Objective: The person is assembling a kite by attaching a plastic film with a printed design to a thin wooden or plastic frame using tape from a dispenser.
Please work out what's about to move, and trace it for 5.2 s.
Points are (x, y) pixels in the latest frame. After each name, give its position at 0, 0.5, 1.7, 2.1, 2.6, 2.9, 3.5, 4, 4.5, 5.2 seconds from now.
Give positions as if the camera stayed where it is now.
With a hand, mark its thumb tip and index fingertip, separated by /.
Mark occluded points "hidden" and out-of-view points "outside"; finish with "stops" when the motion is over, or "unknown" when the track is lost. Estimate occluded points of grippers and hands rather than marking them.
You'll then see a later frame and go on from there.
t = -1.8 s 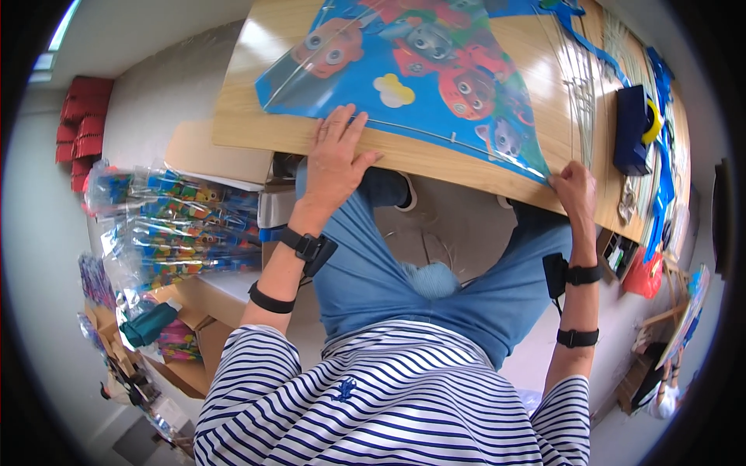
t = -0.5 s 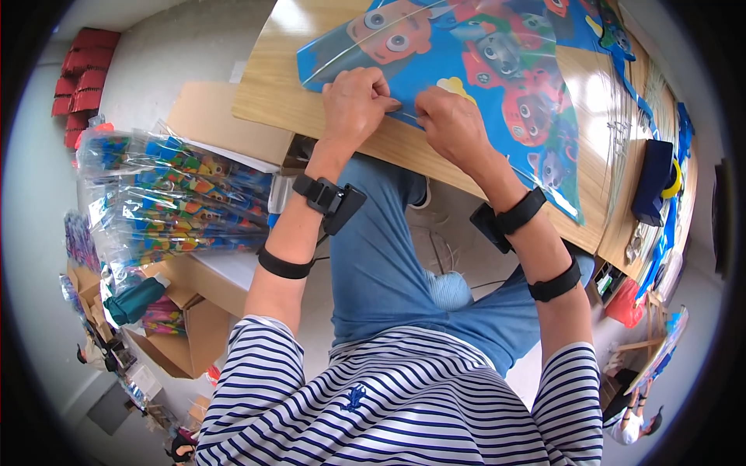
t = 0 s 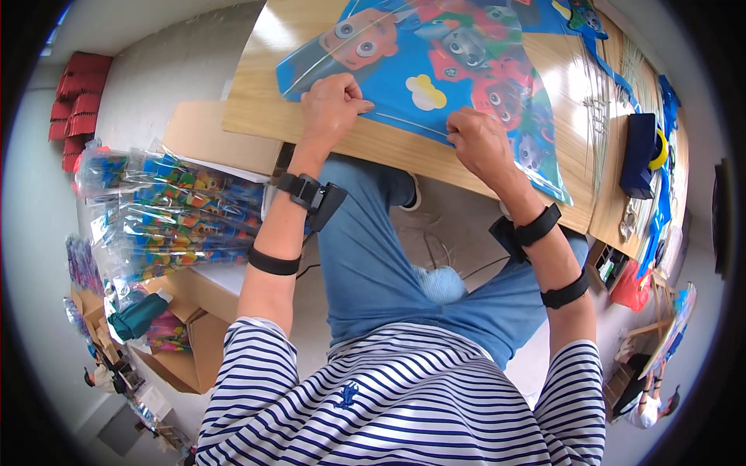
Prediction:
thin kite frame stick: (446, 137) (464, 145) (472, 152) stops
piece of clear tape: hidden hidden hidden hidden (640, 187) (622, 198) (622, 196) (507, 146) (478, 147) (478, 151)
left hand: (369, 108)/(355, 103) (385, 106)/(373, 97) (444, 140)/(441, 133) (462, 196)/(460, 192) (452, 195)/(452, 191) (453, 196)/(453, 191) (458, 213)/(458, 208) (470, 225)/(474, 215) (478, 211)/(479, 199) (478, 205)/(482, 187)
right hand: (454, 135)/(455, 132) (503, 152)/(507, 149) (599, 192)/(601, 189) (645, 178)/(642, 177) (648, 181)/(645, 181) (630, 204)/(626, 197) (624, 197)/(624, 198) (517, 146)/(519, 144) (491, 145)/(491, 144) (491, 140)/(493, 135)

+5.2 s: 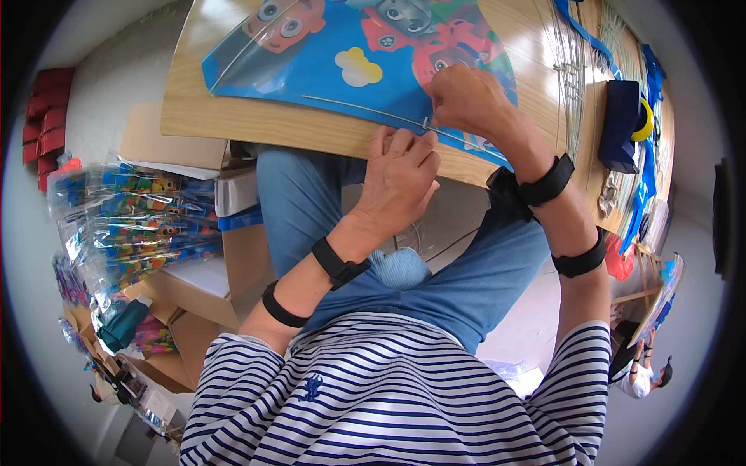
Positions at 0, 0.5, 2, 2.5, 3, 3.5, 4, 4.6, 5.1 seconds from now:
thin kite frame stick: (420, 125) (420, 125) (438, 139) (446, 139) (450, 139) (456, 91) (456, 104) (417, 127) (409, 127)
left hand: (431, 185)/(432, 165) (430, 182)/(431, 162) (473, 130)/(463, 113) (465, 135)/(463, 125) (453, 152)/(465, 138) (455, 99)/(450, 100) (459, 116)/(451, 114) (466, 130)/(475, 93) (468, 158)/(477, 107)
right hand: (443, 111)/(446, 105) (437, 119)/(453, 111) (471, 202)/(497, 168) (513, 184)/(532, 164) (526, 165)/(525, 162) (539, 131)/(526, 127) (535, 140)/(529, 140) (510, 161)/(512, 156) (485, 145)/(495, 144)

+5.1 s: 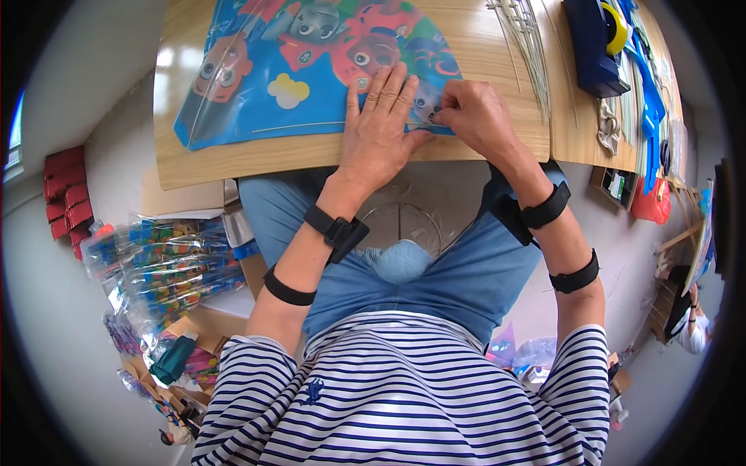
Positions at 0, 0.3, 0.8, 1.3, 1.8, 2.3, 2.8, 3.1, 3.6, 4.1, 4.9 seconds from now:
cartoon-printed plastic kite: (315, 56) (316, 54) (327, 40) stops
thin kite frame stick: (361, 123) (362, 123) (400, 104) stops
piece of clear tape: hidden hidden hidden hidden (610, 86) (606, 121) (595, 95) (574, 89) (373, 85) (381, 98) (384, 101)
left hand: (427, 135)/(414, 80) (428, 135)/(417, 80) (431, 123)/(417, 70) (437, 149)/(439, 93) (413, 201)/(411, 169) (417, 203)/(414, 175) (403, 217)/(400, 190) (386, 218)/(379, 193) (388, 184)/(376, 166) (396, 168)/(385, 151) (401, 166)/(392, 130)
right hand: (442, 116)/(453, 111) (451, 114)/(463, 109) (604, 111)/(601, 113) (604, 61)/(604, 70) (615, 73)/(613, 80) (605, 128)/(591, 120) (599, 92)/(599, 95) (571, 88)/(569, 94) (389, 84)/(394, 85) (395, 85)/(395, 85) (381, 67)/(391, 49)

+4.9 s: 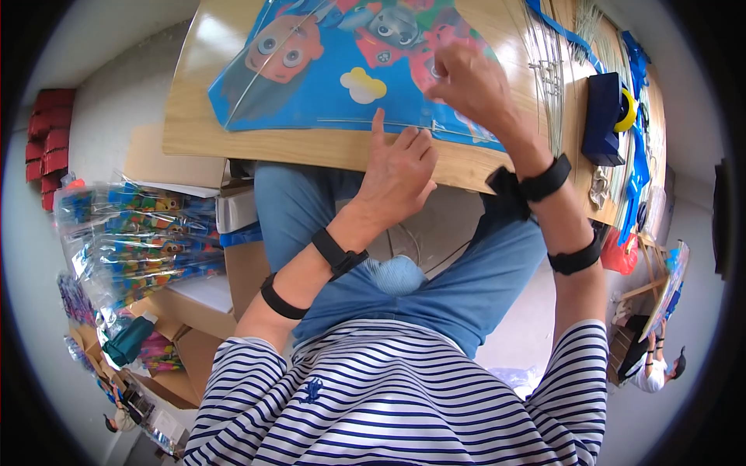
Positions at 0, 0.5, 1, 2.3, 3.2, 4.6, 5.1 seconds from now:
cartoon-printed plastic kite: (385, 54) (385, 54) (385, 54) (387, 57) (346, 65) (344, 70) (349, 64)
thin kite frame stick: (431, 129) (431, 129) (431, 129) (415, 132) (332, 151) hidden hidden
left hand: (428, 185)/(431, 151) (426, 181)/(429, 153) (332, 167)/(312, 136) (300, 115)/(298, 113) (334, 168)/(334, 166) (208, 15)/(209, 6) (168, 177)/(169, 176)
right hand: (433, 90)/(448, 78) (429, 103)/(444, 97) (425, 179)/(444, 141) unknown

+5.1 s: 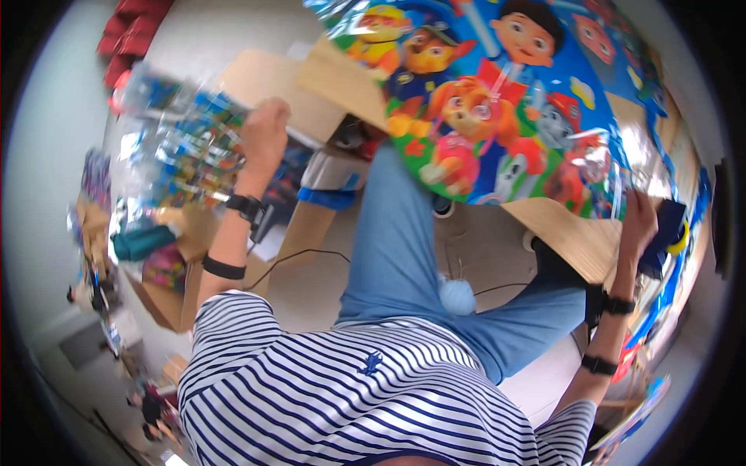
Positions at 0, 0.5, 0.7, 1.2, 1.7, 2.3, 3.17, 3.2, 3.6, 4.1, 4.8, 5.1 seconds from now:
blue plastic ribbon: hidden hidden hidden hidden (337, 205) (322, 169) (327, 116) (368, 132) (518, 246) (540, 292) (564, 274) (567, 263)
blue plastic ribbon: hidden hidden hidden hidden hidden hidden hidden hidden hidden hidden (538, 277) (536, 241)
left hand: (283, 112)/(284, 111) (340, 188)/(338, 185) (341, 190)/(338, 189) (349, 195)/(353, 191) (331, 195)/(332, 193) (320, 176)/(318, 177) (339, 139)/(358, 138) (380, 159)/(394, 156) (492, 287)/(501, 278) (536, 289)/(546, 270) (542, 255)/(543, 226) (543, 204)/(546, 184)
right hand: (631, 193)/(634, 191) (605, 242)/(606, 241) (607, 256)/(606, 254) (596, 249)/(594, 250) (587, 246)/(585, 246) (579, 245)/(577, 246) (520, 225)/(513, 217) (501, 221)/(493, 211) (507, 261)/(505, 269) (522, 295)/(513, 285) (549, 279)/(538, 274) (551, 268)/(540, 266)

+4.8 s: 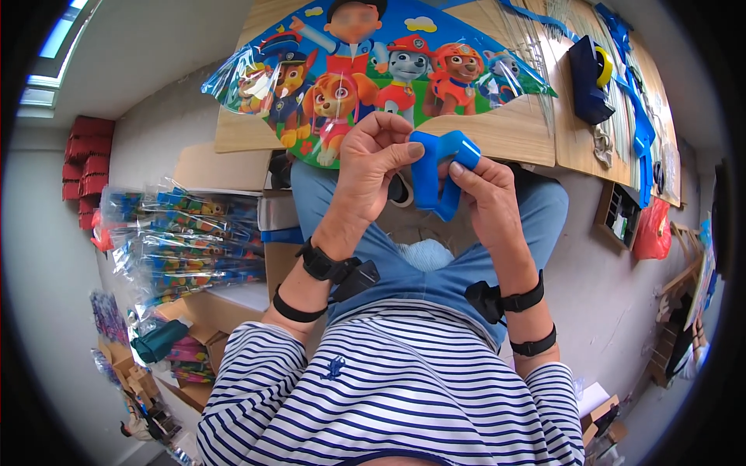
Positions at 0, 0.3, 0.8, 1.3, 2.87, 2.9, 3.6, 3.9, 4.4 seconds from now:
cartoon-printed plastic kite: (347, 75) (347, 75) (347, 75) (354, 66) (366, 33) (364, 33) (349, 34) stops
blue plastic ribbon: (464, 151) (474, 147) (495, 195) (511, 180) (529, 72) (520, 57) (469, 167) (463, 167) (461, 171)
blue plastic ribbon: (424, 163) (406, 140) outside (337, 6) hidden hidden hidden hidden hidden
left hand: (420, 146)/(406, 125) (397, 112)/(389, 96) outside (361, 109)/(340, 74) (386, 98)/(377, 67) (384, 99)/(375, 67) (441, 162)/(445, 141) (443, 153)/(446, 128) (435, 124)/(429, 124)
right hand: (452, 165)/(440, 168) (460, 160)/(452, 166) (492, 204)/(489, 209) (509, 191)/(509, 193) (534, 82)/(512, 78) (530, 64)/(506, 60) (469, 175)/(457, 177) (465, 174)/(453, 180) (463, 188)/(458, 194)

